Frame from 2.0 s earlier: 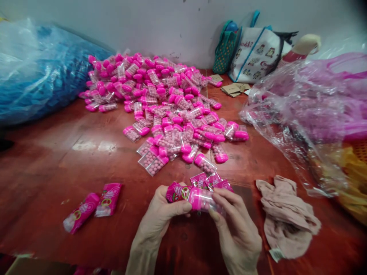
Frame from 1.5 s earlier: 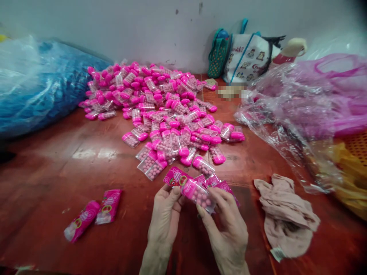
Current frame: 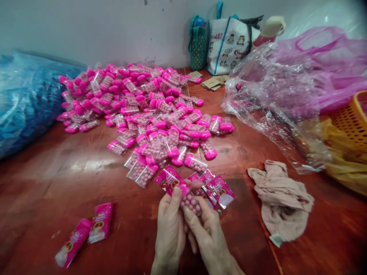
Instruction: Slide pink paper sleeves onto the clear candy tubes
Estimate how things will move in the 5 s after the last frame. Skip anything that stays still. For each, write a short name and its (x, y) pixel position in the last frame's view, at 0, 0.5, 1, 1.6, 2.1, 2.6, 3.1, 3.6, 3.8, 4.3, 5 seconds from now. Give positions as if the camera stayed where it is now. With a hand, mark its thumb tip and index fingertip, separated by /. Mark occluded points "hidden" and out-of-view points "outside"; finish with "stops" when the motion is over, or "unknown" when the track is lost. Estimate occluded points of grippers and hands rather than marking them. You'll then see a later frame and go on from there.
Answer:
clear candy tube with pink cap: (189, 199) (195, 200) (193, 208) (194, 204) (200, 202) (209, 208) (207, 204) (206, 200) (208, 205) (202, 200) (205, 202)
pink printed sleeve: (170, 181) (176, 179) (178, 187) (177, 181) (186, 176) (213, 179) (209, 177) (211, 174) (212, 175) (200, 172) (206, 174)
left hand: (183, 187)/(190, 183) (188, 190)/(198, 186) (185, 187)/(195, 192) (179, 189)/(198, 186) (194, 196)/(202, 191) (213, 208)/(220, 206) (210, 202)/(214, 200) (209, 198)/(213, 201) (206, 197)/(212, 211) (204, 197)/(205, 195) (204, 196)/(209, 207)
right hand: (187, 207)/(182, 208) (191, 209)/(186, 205) (190, 216)/(188, 191) (190, 209)/(184, 206) (197, 207)/(189, 209) (213, 191)/(210, 203) (209, 193)/(203, 200) unknown

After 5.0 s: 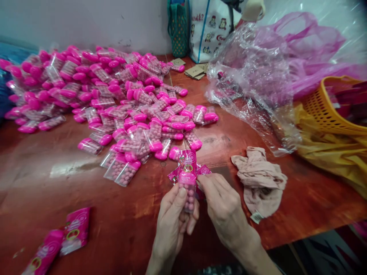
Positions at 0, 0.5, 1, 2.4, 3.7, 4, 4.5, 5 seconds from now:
clear candy tube with pink cap: (188, 194) (190, 193) (192, 189) (192, 197) (195, 206) (204, 207) (211, 204) (204, 202)
pink printed sleeve: (188, 166) (190, 165) (198, 164) (200, 170) (177, 192) (174, 203) (191, 204) (184, 202)
left hand: (187, 188)/(193, 199) (192, 190)/(197, 189) (195, 191)/(198, 197) (185, 193)/(188, 187) (184, 192)/(170, 170) (185, 205)/(182, 197) (199, 209)/(210, 203) (193, 207)/(202, 200)
right hand: (204, 187)/(194, 183) (194, 178)/(192, 193) (193, 183)/(190, 181) (194, 188)/(187, 184) (188, 216)/(189, 215) (196, 220)/(199, 211) (209, 208)/(211, 213) (203, 202)/(203, 208)

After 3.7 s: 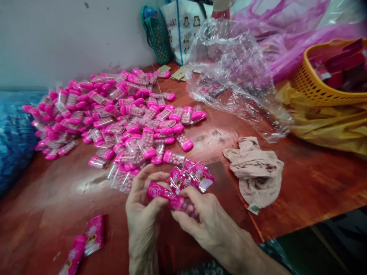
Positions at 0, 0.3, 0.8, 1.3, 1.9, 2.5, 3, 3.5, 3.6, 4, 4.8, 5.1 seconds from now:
clear candy tube with pink cap: (183, 204) (190, 205) (196, 201) (191, 199) (184, 201) (187, 206) (190, 197) hidden hidden hidden hidden hidden
pink printed sleeve: (161, 193) (159, 204) (175, 203) (170, 202) (162, 193) (157, 192) (156, 187) (175, 191) (179, 191) (183, 198) (168, 199) (166, 200)
left hand: (166, 193)/(154, 175) (171, 204)/(167, 198) (184, 207)/(192, 200) (180, 205)/(186, 198) (160, 183)/(157, 184) (153, 181)/(152, 192) (147, 182)/(147, 184) (159, 182)/(171, 188) (168, 185)/(174, 187) (173, 195)/(175, 192) (166, 191)/(162, 192) (171, 197)/(171, 187)
right hand: (176, 214)/(178, 213) (180, 217)/(186, 208) (194, 205)/(195, 210) (188, 199)/(190, 205) (176, 204)/(179, 202) (181, 210)/(174, 193) (190, 199)/(186, 190) (192, 187)/(180, 183) (196, 185)/(183, 183) (200, 187)/(189, 191) (176, 211)/(179, 215) (181, 205)/(180, 211)

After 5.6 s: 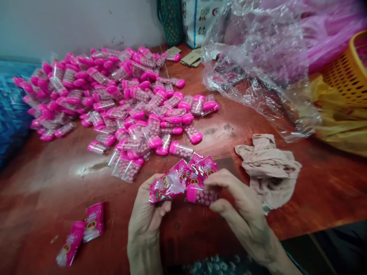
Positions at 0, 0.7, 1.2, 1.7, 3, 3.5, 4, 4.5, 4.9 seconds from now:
clear candy tube with pink cap: (202, 196) (202, 197) (216, 186) (212, 190) (215, 192) (209, 196) (211, 196) (198, 220) (193, 215)
pink printed sleeve: (167, 187) (161, 187) (169, 193) (179, 194) (184, 196) (175, 193) (165, 177) (194, 182) (180, 177)
left hand: (168, 182)/(166, 180) (162, 181)/(159, 176) (172, 189)/(168, 182) (182, 190)/(182, 182) (193, 189)/(192, 180) (172, 182)/(174, 181) (173, 175)/(177, 170) (198, 185)/(194, 174) (188, 179)/(189, 167)
right hand: (210, 203)/(206, 197) (211, 203)/(211, 189) (224, 194)/(224, 188) (224, 196)/(222, 188) (226, 193)/(224, 185) (216, 206)/(209, 186) (214, 205)/(208, 192) (203, 225)/(196, 213) (195, 219)/(189, 210)

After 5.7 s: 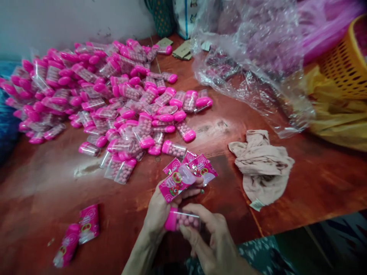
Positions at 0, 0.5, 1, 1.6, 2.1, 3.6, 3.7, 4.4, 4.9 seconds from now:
clear candy tube with pink cap: (183, 220) (216, 187) (212, 192) (215, 189) (214, 183) (214, 183) (214, 183) (228, 190) (219, 200)
pink printed sleeve: (177, 183) (181, 193) (180, 194) (173, 192) (185, 204) (192, 200) (190, 199) (183, 197) (185, 202)
left hand: (186, 184)/(189, 176) (187, 188)/(188, 180) (187, 186)/(187, 180) (183, 187)/(178, 178) (195, 200)/(196, 191) (190, 201)/(193, 193) (186, 198)/(187, 192) (183, 199)/(182, 193) (188, 200)/(188, 190)
right hand: (184, 231)/(181, 216) (217, 194)/(215, 183) (212, 194)/(209, 188) (222, 189)/(217, 179) (194, 205)/(204, 208) (217, 194)/(200, 192) (226, 190)/(211, 185) (221, 199)/(226, 183) (219, 207)/(214, 186)

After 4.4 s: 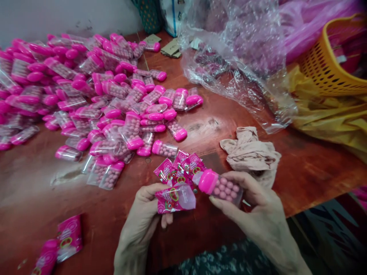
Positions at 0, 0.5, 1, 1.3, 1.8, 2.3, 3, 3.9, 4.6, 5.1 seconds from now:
clear candy tube with pink cap: (221, 188) (212, 199) (208, 199) (207, 198) (201, 197) (212, 188) (212, 184) (211, 181) (220, 182) (215, 179)
pink printed sleeve: (175, 199) (178, 205) (173, 209) (174, 208) (168, 208) (176, 185) (181, 167) (185, 164) (194, 164) (202, 154)
left hand: (175, 201)/(174, 195) (180, 202)/(181, 191) (184, 201)/(185, 190) (184, 200)/(186, 191) (172, 199)/(176, 188) (181, 187)/(181, 173) (184, 162)/(199, 158) (197, 168)/(209, 164) (207, 173)/(215, 167) (208, 177)/(216, 166)
right hand: (214, 198)/(219, 182) (212, 206)/(207, 185) (208, 204)/(203, 189) (207, 198)/(203, 189) (200, 194)/(199, 190) (209, 189)/(210, 181) (210, 188)/(213, 176) (206, 186)/(205, 181) (213, 184)/(210, 182) (214, 184)/(209, 191)

